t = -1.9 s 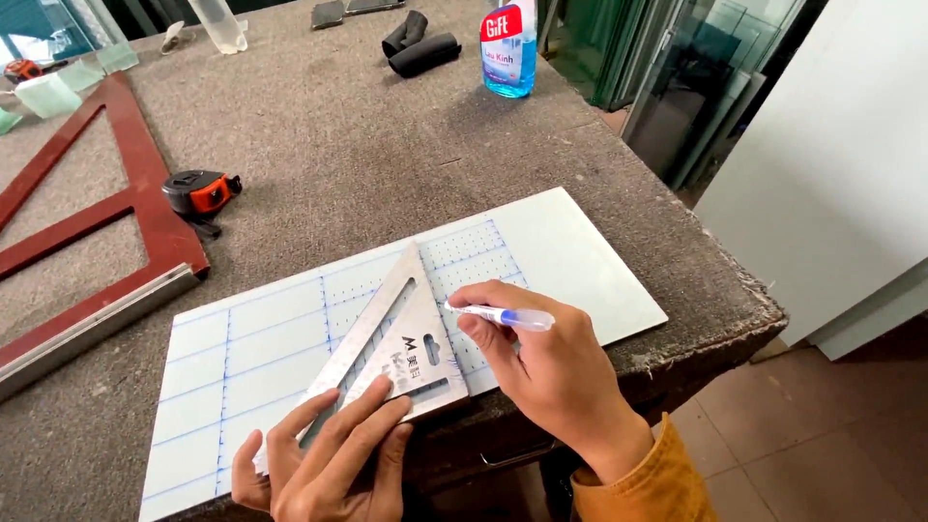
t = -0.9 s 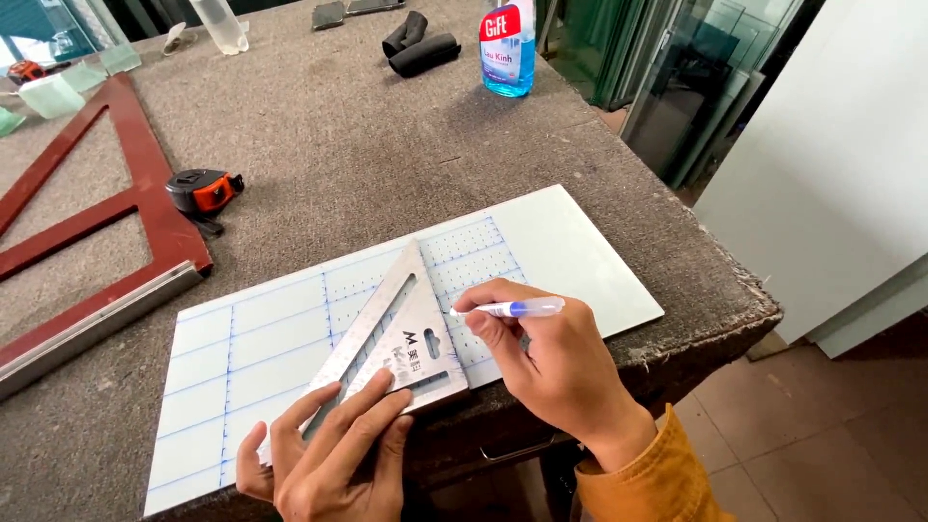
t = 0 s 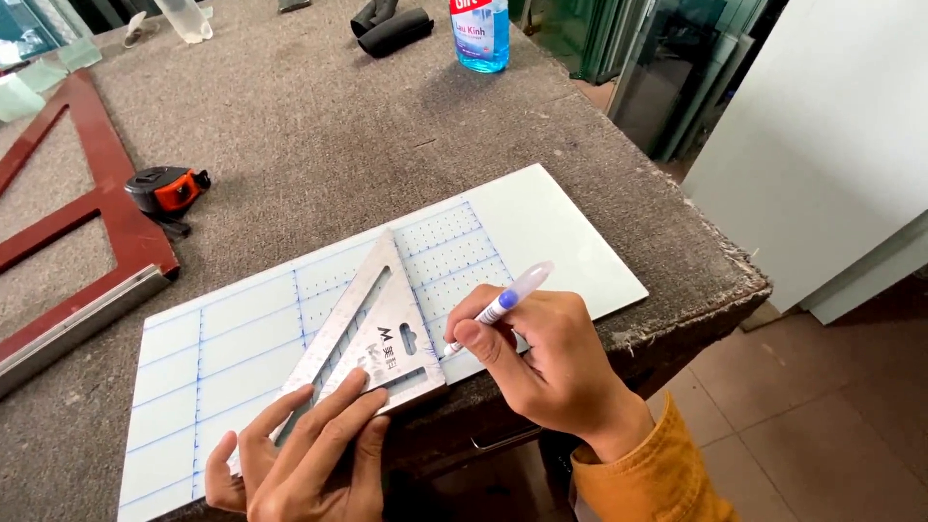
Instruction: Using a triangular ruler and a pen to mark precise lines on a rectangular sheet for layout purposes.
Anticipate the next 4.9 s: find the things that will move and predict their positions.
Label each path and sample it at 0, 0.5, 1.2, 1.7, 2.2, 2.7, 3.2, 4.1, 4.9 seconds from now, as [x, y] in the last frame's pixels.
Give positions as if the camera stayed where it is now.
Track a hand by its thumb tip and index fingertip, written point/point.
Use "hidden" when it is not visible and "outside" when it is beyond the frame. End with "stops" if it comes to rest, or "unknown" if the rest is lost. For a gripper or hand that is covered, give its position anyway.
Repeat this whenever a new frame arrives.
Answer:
white and blue pen: [496, 309] [509, 300] [547, 268] [548, 264] [547, 264] [492, 234] [476, 239] [465, 246] [473, 257]
left hand: [371, 400]/[383, 399] [374, 398]/[385, 398] [382, 397]/[392, 389] [383, 393]/[392, 389] [385, 395]/[394, 391] stops
right hand: [463, 326]/[460, 344] [472, 314]/[464, 336] [517, 272]/[490, 300] [518, 267]/[491, 294] [517, 266]/[490, 292] [459, 245]/[449, 257] [447, 252]/[449, 277] [440, 263]/[442, 273] [449, 277]/[447, 303]

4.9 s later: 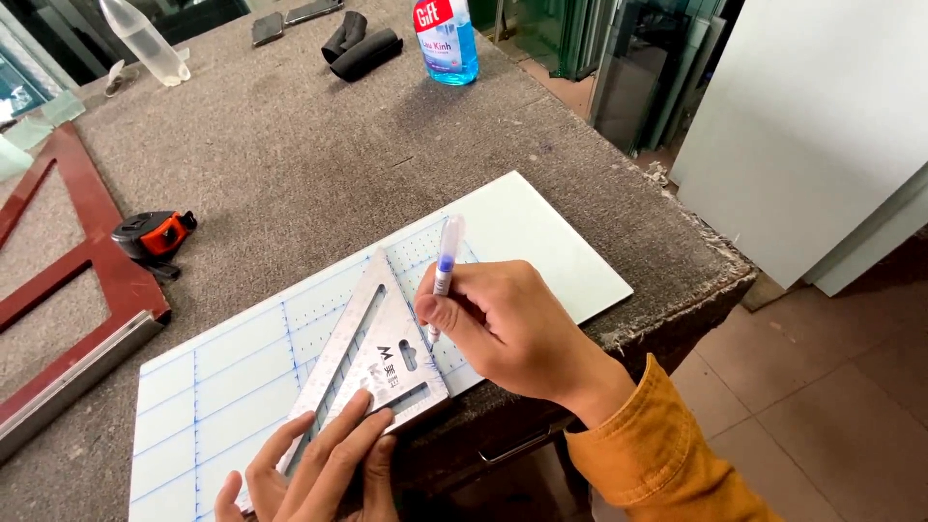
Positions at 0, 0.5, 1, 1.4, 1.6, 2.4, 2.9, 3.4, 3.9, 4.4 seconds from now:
white and blue pen: [444, 278] [441, 289] [447, 286] [475, 253] [490, 243] [496, 236] [467, 258] [461, 264] [465, 263] [462, 274]
right hand: [420, 301]/[424, 325] [423, 318]/[426, 341] [429, 309]/[433, 341] [451, 266]/[447, 308] [462, 253]/[452, 294] [469, 247]/[455, 281] [437, 271]/[436, 289] [435, 279]/[446, 305] [442, 276]/[445, 308] [441, 291]/[444, 323]

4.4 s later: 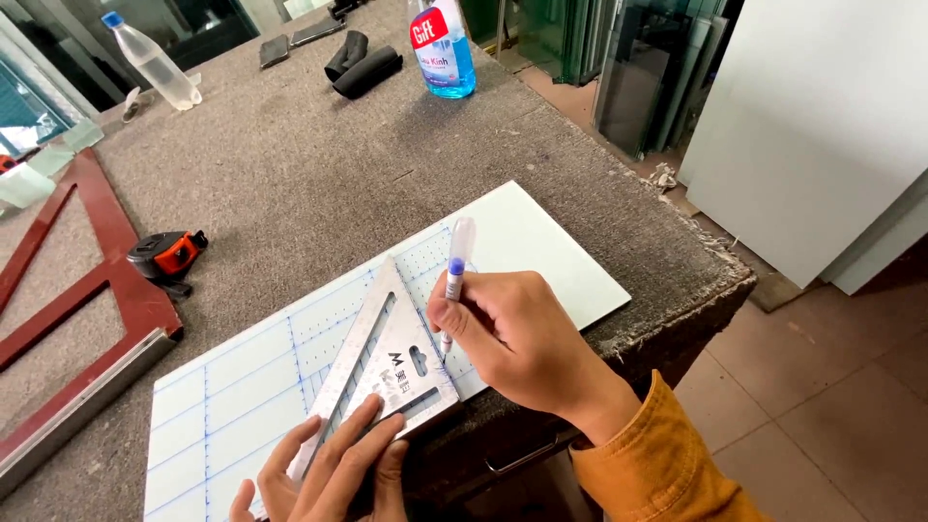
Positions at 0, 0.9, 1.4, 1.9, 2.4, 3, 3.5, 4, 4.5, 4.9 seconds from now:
white and blue pen: [454, 286] [468, 272] [493, 249] [493, 247] [480, 252] [469, 260] [471, 260] [467, 264] [463, 270] [461, 274]
right hand: [433, 304]/[439, 335] [447, 289]/[447, 327] [468, 258]/[460, 301] [467, 257]/[459, 298] [458, 261]/[443, 282] [446, 271]/[438, 292] [448, 271]/[438, 290] [451, 273]/[449, 313] [446, 285]/[453, 327] [444, 288]/[451, 333]

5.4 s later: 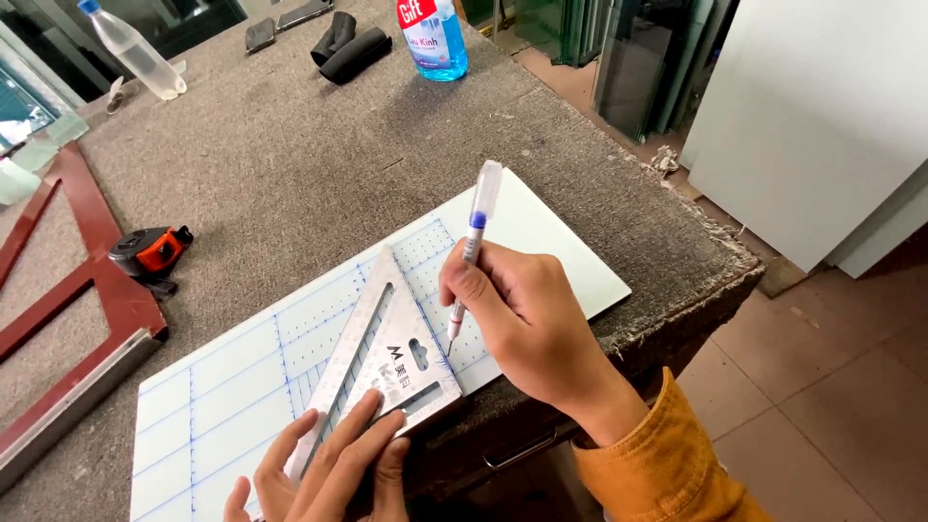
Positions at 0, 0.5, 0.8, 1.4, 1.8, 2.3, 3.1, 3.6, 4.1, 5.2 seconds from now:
white and blue pen: [470, 252] [489, 240] [492, 237] [497, 230] [469, 245] [468, 248] [463, 254] [459, 260] stops
right hand: [450, 263]/[451, 310] [465, 247]/[458, 295] [468, 246]/[457, 288] [474, 240]/[453, 265] [449, 257]/[441, 277] [448, 260]/[441, 281] [448, 265]/[446, 307] [442, 274]/[454, 322] [443, 276]/[457, 326] [442, 278]/[463, 324]

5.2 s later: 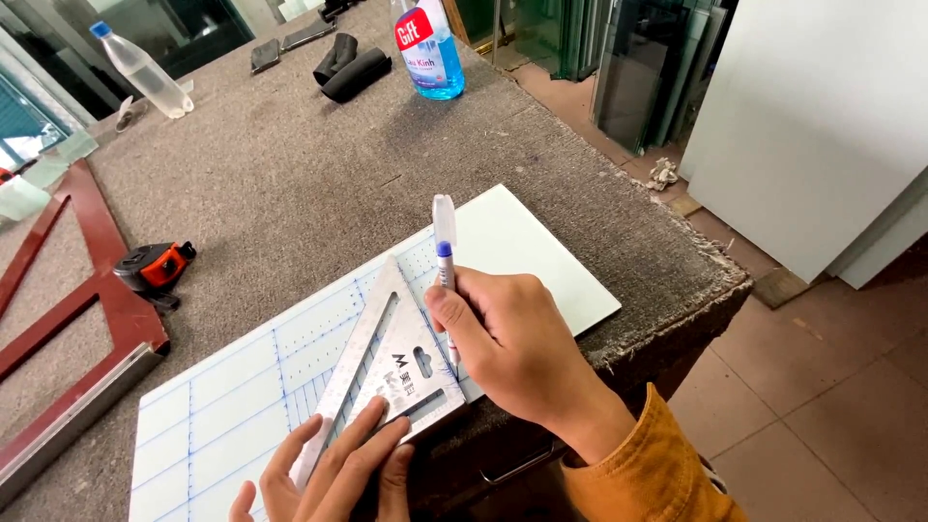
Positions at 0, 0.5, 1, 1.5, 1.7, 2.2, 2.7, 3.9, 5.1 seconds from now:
white and blue pen: [447, 276] [471, 258] [498, 246] [499, 243] [501, 245] [500, 232] [470, 261] [466, 280] [468, 279]
right hand: [432, 291]/[453, 336] [453, 266]/[450, 312] [478, 254]/[461, 291] [476, 252]/[460, 292] [478, 250]/[459, 286] [475, 245]/[456, 260] [451, 278]/[454, 293] [449, 299]/[457, 316] [453, 305]/[463, 334]

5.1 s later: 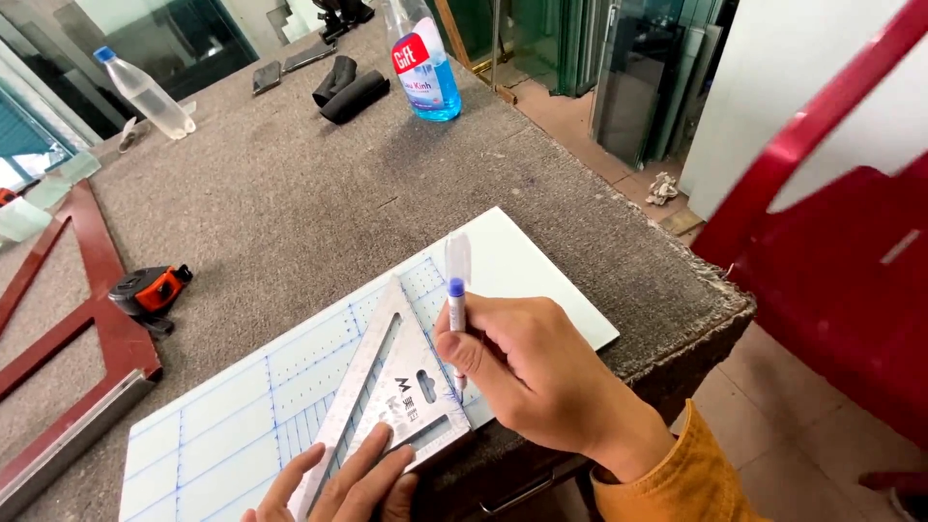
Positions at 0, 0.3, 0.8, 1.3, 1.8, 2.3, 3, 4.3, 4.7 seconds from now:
white and blue pen: [457, 309] [477, 288] [508, 272] [492, 268] [497, 271] [500, 268] [498, 267] [469, 293] [463, 297]
right hand: [441, 336]/[452, 365] [458, 307]/[460, 340] [488, 284]/[482, 320] [473, 280]/[467, 312] [476, 281]/[471, 318] [479, 283]/[472, 317] [475, 285]/[462, 309] [446, 310]/[451, 336] [442, 315]/[449, 344]

